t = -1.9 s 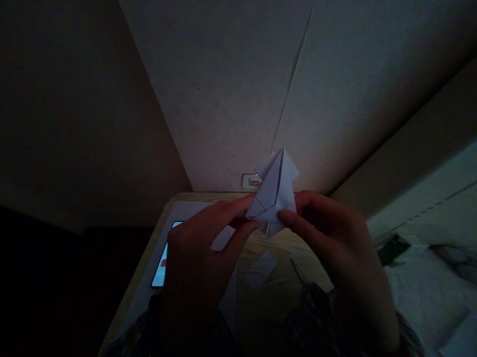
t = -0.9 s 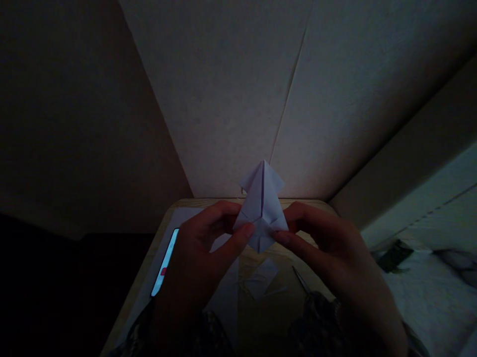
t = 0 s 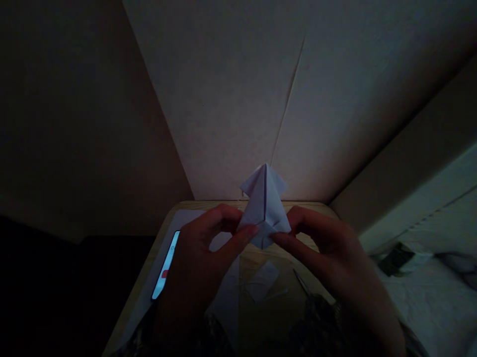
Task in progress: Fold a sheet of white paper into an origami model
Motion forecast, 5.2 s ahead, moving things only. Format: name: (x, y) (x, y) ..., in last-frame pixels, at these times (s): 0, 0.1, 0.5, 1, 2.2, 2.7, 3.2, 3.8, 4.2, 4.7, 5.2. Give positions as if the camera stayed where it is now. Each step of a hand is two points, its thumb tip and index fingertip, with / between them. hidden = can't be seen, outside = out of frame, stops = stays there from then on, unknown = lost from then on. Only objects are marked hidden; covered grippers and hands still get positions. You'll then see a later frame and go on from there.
white paper origami model: (265, 207) (264, 208) (257, 220) (256, 233) (255, 238) (255, 232) (253, 231) (255, 216) (253, 215) (256, 214) (258, 216)
left hand: (257, 223)/(255, 229) (256, 224)/(253, 231) (249, 210)/(241, 201) (251, 213)/(244, 202) (247, 214)/(243, 218) (249, 215)/(242, 210) (251, 215)/(243, 210) (263, 228)/(255, 233) (261, 227)/(255, 229) (261, 227)/(255, 221) (266, 231)/(259, 222)
right hand: (267, 230)/(276, 242) (265, 231)/(276, 244) (268, 238)/(286, 256) (268, 246)/(287, 263) (269, 248)/(283, 262) (271, 244)/(284, 259) (269, 244)/(285, 260) (267, 234)/(277, 249) (267, 236)/(279, 250) (264, 234)/(283, 256) (268, 226)/(281, 255)

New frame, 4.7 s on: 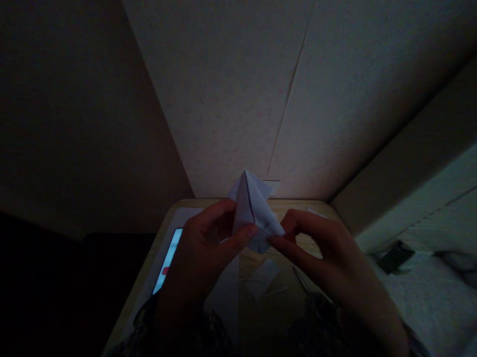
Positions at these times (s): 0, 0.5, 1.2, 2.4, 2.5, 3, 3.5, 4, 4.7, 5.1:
white paper origami model: (255, 212) (257, 215) (260, 215) (265, 212) (265, 213) (264, 220) (254, 227) (255, 242) stops
left hand: (260, 225)/(254, 219) (265, 229)/(258, 221) (262, 231)/(262, 225) (236, 206)/(230, 180) (232, 209)/(230, 181) (257, 230)/(270, 228) (252, 224)/(261, 224) (258, 229)/(260, 231) (258, 227)/(260, 224) (246, 222)/(252, 223)
right hand: (263, 232)/(282, 255) (268, 225)/(280, 254) (274, 221)/(280, 238) (270, 226)/(279, 240) (271, 226)/(278, 240) (270, 227)/(278, 244) (273, 223)/(278, 229) (269, 227)/(278, 236) stops

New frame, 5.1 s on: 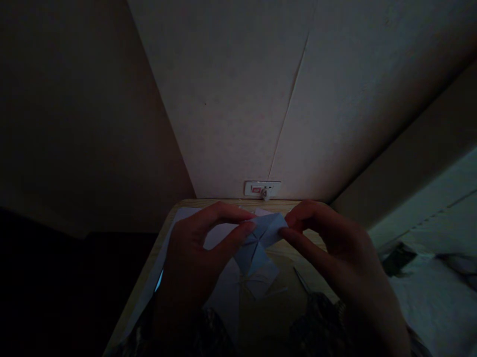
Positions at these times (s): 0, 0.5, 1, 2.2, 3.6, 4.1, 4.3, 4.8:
white paper origami model: (259, 241) (260, 242) (259, 232) (282, 252) (317, 221) (286, 223) (282, 225) (280, 229)
left hand: (248, 223)/(254, 223) (249, 225)/(255, 229) (257, 229)/(259, 227) (260, 242)/(282, 250) (186, 239)/(198, 217) (223, 216)/(232, 203) (270, 229)/(272, 201) (239, 219)/(249, 209)
right hand: (275, 227)/(283, 234) (276, 226)/(284, 233) (275, 225)/(281, 226) (287, 250)/(286, 259) (335, 222)/(354, 229) (302, 218)/(308, 219) (288, 219)/(293, 223) (299, 238)/(298, 251)

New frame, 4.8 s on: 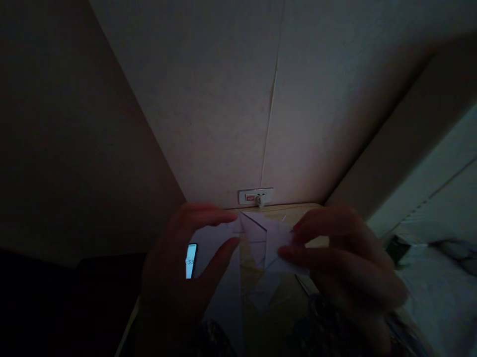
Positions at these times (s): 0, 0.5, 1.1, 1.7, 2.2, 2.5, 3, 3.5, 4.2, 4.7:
white paper origami model: (268, 243) (251, 223) (256, 223) (259, 226) (256, 225) (265, 223) (275, 220) (275, 220) (275, 219) (272, 221)
left hand: (229, 236)/(237, 225) (247, 246)/(234, 241) (241, 244)/(249, 243) (246, 246)/(250, 244) (246, 243)/(250, 241) (248, 250)/(256, 238) (247, 246)/(253, 236) (251, 246)/(242, 221) (247, 246)/(253, 241) (235, 238)/(233, 223)
right hand: (287, 250)/(285, 265) (274, 248)/(271, 255) (270, 232)/(281, 251) (263, 241)/(274, 262) (263, 237)/(272, 254) (260, 237)/(272, 255) (271, 233)/(268, 246) (271, 231)/(271, 245) (268, 234)/(267, 247) (267, 233)/(269, 249)

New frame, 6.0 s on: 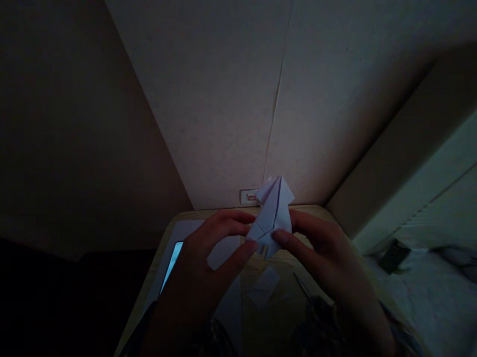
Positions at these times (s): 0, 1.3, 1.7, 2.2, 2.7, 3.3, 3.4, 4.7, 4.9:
white paper origami model: (272, 215) (256, 225) (262, 244) (256, 254) (255, 252) (257, 252) (257, 252) (259, 246) (264, 256)
left hand: (254, 239)/(258, 239) (250, 234)/(251, 235) (257, 242)/(258, 236) (252, 244)/(253, 246) (257, 244)/(260, 237) (256, 244)/(259, 232) (258, 245)/(260, 234) (256, 246)/(261, 249) (253, 248)/(262, 247)
right hand: (267, 230)/(271, 245) (274, 236)/(276, 207) (269, 233)/(274, 241) (272, 236)/(274, 239) (276, 238)/(274, 247) (278, 238)/(276, 250) (278, 237)/(276, 247) (265, 242)/(268, 243) (266, 247)/(266, 250)

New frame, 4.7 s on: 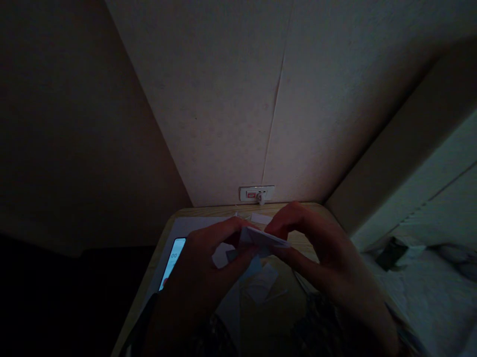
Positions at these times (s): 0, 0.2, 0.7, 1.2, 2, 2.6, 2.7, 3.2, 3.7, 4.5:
white paper origami model: (259, 243) (264, 253) (274, 243) (244, 220) (266, 242) (255, 231) (249, 227) (258, 217) (260, 223) (262, 221)
left hand: (256, 243)/(260, 246) (252, 245)/(262, 244) (241, 223)/(228, 197) (252, 234)/(220, 183) (274, 253)/(274, 238) (269, 242)/(254, 220) (266, 240)/(246, 218) (262, 237)/(261, 226) (260, 237)/(260, 232) (261, 236)/(258, 224)
right hand: (264, 239)/(268, 240) (266, 244)/(266, 247) (290, 240)/(287, 259) (286, 243)/(257, 251) (271, 226)/(284, 239) (272, 240)/(274, 238) (267, 247)/(272, 254) (269, 235)/(275, 251) (271, 228)/(278, 253) (262, 234)/(277, 252)

